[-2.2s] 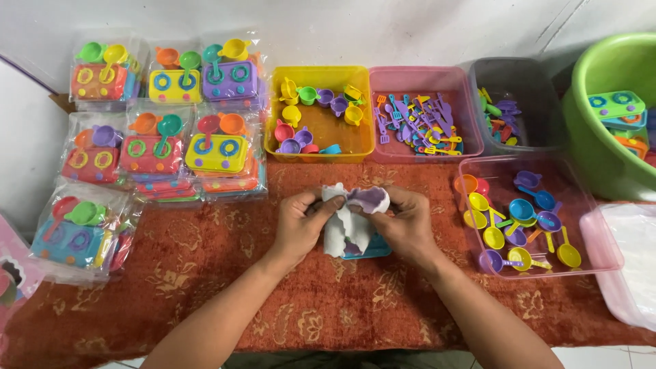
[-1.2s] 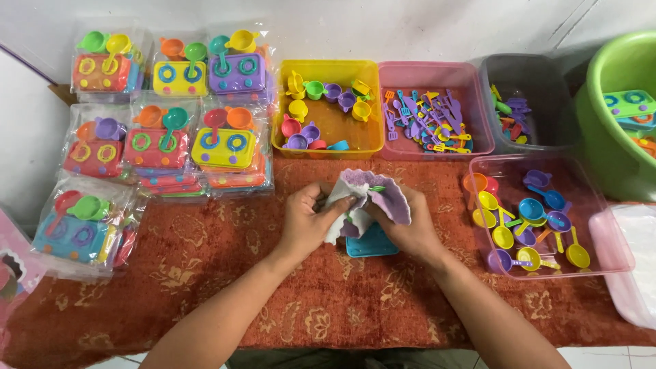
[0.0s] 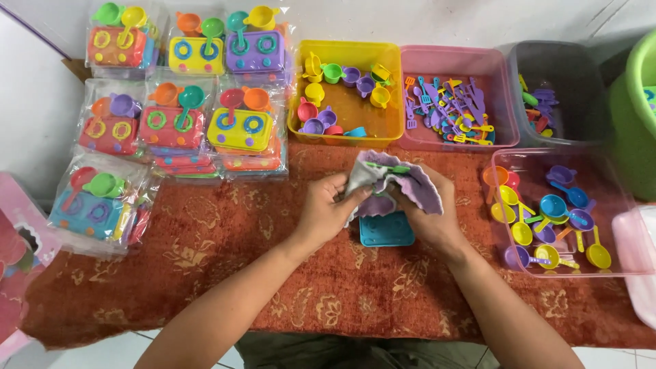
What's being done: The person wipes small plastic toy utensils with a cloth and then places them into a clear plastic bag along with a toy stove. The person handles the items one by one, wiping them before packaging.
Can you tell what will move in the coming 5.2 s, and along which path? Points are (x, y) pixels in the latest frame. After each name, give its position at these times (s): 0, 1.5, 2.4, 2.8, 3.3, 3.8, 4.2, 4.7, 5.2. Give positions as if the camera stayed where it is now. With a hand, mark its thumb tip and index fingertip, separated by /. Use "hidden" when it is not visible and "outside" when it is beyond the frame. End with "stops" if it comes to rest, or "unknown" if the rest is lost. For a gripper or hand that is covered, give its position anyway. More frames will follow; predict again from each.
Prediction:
purple and white cloth: (390, 187) (351, 179) (376, 190) (364, 188) (354, 178) (359, 178) (349, 173) (321, 181) (364, 190)
green toy utensil set: (387, 169) (426, 155) (487, 144) (522, 131) (420, 184) (427, 181) stops
yellow toy pot: (380, 72) (380, 72) (380, 72) (380, 72) (380, 72) (380, 72) (383, 75) (326, 160) (348, 176)
left hand: (370, 186)/(368, 188) (336, 163)/(334, 173) (355, 188)/(348, 196) (348, 184)/(338, 194) (346, 191)/(345, 181) (349, 192)/(349, 179) (342, 185)/(340, 174) (321, 151)/(334, 173) (350, 173)/(347, 176)
right hand: (375, 190)/(384, 180) (422, 172)/(429, 166) (475, 146)/(467, 150) (493, 135)/(490, 136) (419, 193)/(421, 180) (393, 98)/(398, 89) (382, 84)/(384, 74) (341, 178)/(334, 177) (396, 213)/(391, 205)

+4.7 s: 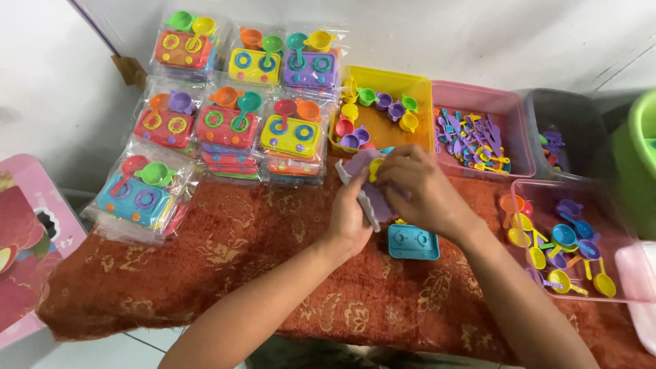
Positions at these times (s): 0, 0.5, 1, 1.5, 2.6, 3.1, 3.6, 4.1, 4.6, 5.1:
purple and white cloth: (367, 189) (400, 203) (408, 200) (414, 215) (423, 202) (418, 212) (419, 209) (422, 203) (423, 194) (421, 190)
yellow toy pot: (376, 169) (389, 187) (404, 201) (419, 215) (411, 193) hidden hidden hidden (425, 199) (426, 200)
left hand: (371, 161)/(380, 182) (391, 185)/(386, 188) (409, 210)/(413, 204) (366, 186)/(402, 196) (409, 206)/(408, 185) (413, 208)/(412, 194) (409, 202)/(407, 195) (410, 199)/(408, 190) (411, 200)/(418, 201) (419, 207)/(419, 206)
right hand: (386, 187)/(381, 186) (426, 227)/(421, 219) (413, 212)/(423, 196) (441, 206)/(447, 204) (419, 220)/(426, 221) (415, 219)/(418, 200) (420, 212)/(424, 210) (451, 191)/(448, 190) (420, 214)/(431, 203) (416, 214)/(432, 192)

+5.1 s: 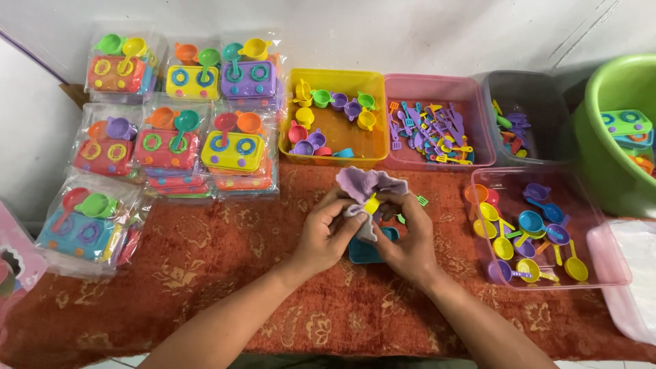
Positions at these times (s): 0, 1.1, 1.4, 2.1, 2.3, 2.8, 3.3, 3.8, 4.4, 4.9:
purple and white cloth: (367, 195) (362, 196) (365, 197) (362, 204) (368, 209) (365, 199) (374, 205) (377, 203) (381, 199) (381, 196)
yellow toy pot: (371, 205) (366, 206) (366, 208) (369, 212) (369, 212) (361, 198) (358, 203) (365, 203) (360, 205) (354, 199)
left hand: (363, 214)/(365, 212) (361, 206)/(361, 219) (356, 207)/(359, 220) (360, 208)/(361, 218) (354, 207)/(361, 211) (342, 196)/(343, 194) (343, 193)/(350, 181) (352, 200)/(357, 192) (367, 215)/(363, 194) (358, 205)/(360, 186)
right hand: (366, 219)/(378, 195) (373, 226)/(366, 204) (366, 225)/(371, 202) (368, 236)/(371, 196) (367, 231)/(384, 174) (360, 225)/(366, 222) (382, 223)/(383, 207) (370, 217)/(384, 212) (378, 224)/(386, 220) (374, 227)/(383, 220)

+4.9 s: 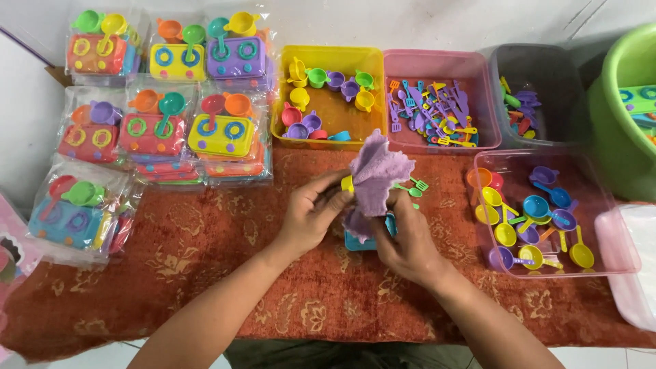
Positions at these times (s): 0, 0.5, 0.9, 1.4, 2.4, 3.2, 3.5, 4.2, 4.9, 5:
purple and white cloth: (376, 180) (346, 212) (388, 178) (373, 199) (374, 196) (384, 183) (379, 191) (383, 192) (376, 194) (377, 192)
yellow toy pot: (347, 184) (341, 179) (337, 174) (362, 193) (353, 201) (351, 186) (360, 189) (365, 192) (358, 196) (357, 194)
left hand: (351, 191)/(354, 171) (329, 172)/(335, 202) (327, 164)/(335, 163) (359, 201)/(362, 186) (357, 209)/(365, 191) (350, 190)/(349, 168) (358, 198)/(358, 169) (368, 214)/(366, 185) (354, 210)/(364, 184) (354, 208)/(359, 183)
right hand: (368, 213)/(377, 206) (352, 238)/(351, 244) (382, 215)/(390, 205) (376, 198)/(385, 193) (373, 197)/(385, 192) (390, 189)/(403, 184) (374, 197)/(388, 189) (377, 191)/(392, 189) (367, 198)/(385, 196) (365, 201)/(383, 197)

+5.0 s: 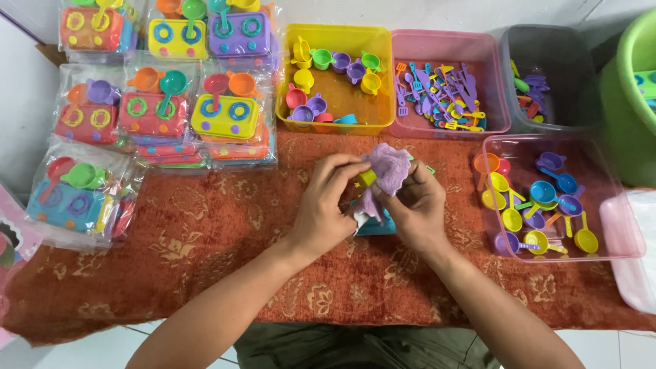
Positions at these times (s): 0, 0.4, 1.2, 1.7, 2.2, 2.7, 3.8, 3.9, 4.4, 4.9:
purple and white cloth: (384, 176) (382, 180) (398, 155) (426, 159) (373, 177) (377, 236) (376, 162) (384, 166) (385, 60) (414, 50)
yellow toy pot: (366, 177) (367, 174) (362, 165) (354, 178) stops
blue toy frying pan: (543, 192) (543, 192) (543, 192) (543, 192) (543, 192) (543, 192) (433, 152) (392, 140) (400, 27) (429, 28)
left hand: (361, 192)/(368, 166) (366, 198)/(374, 176) (354, 165)/(358, 148) (351, 188)/(354, 167) (349, 171)/(347, 168) (381, 231)/(386, 221) (367, 133)/(369, 149) (387, 116)/(385, 138) outside/(393, 16) (428, 3)/(420, 2)
right hand: (372, 185)/(391, 181) (378, 178)/(392, 174) (410, 166)/(422, 158) (456, 149)/(446, 132) (406, 173)/(406, 164) (398, 191)/(395, 180) (433, 141)/(446, 138) (400, 128)/(411, 126) (419, 30)/(420, 23) (457, 28)/(444, 22)

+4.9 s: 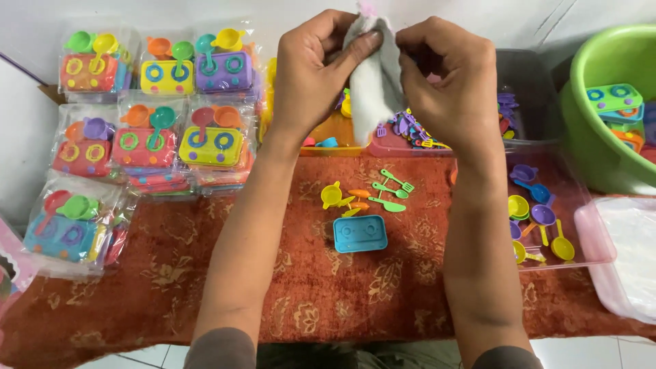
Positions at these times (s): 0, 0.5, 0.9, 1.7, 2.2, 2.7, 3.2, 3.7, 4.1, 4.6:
purple and white cloth: (372, 77) (371, 97) (370, 99) (362, 118) (344, 89) (353, 94) (373, 90) (366, 85) (371, 93) (369, 88)
blue toy frying pan: (382, 59) (410, 59) (406, 61) hidden hidden hidden hidden hidden (387, 52) hidden
left hand: (378, 38)/(373, 37) (360, 64)/(381, 45) (354, 64)/(384, 46) (371, 83)/(362, 80) unknown
right hand: (408, 57)/(395, 53) (393, 58)/(397, 60) (402, 67)/(388, 60) (398, 57)/(383, 60) (374, 68)/(365, 66) (389, 61)/(388, 67) (407, 41)/(407, 55) (401, 63)/(392, 65) (414, 44)/(420, 65) (415, 51)/(407, 59)

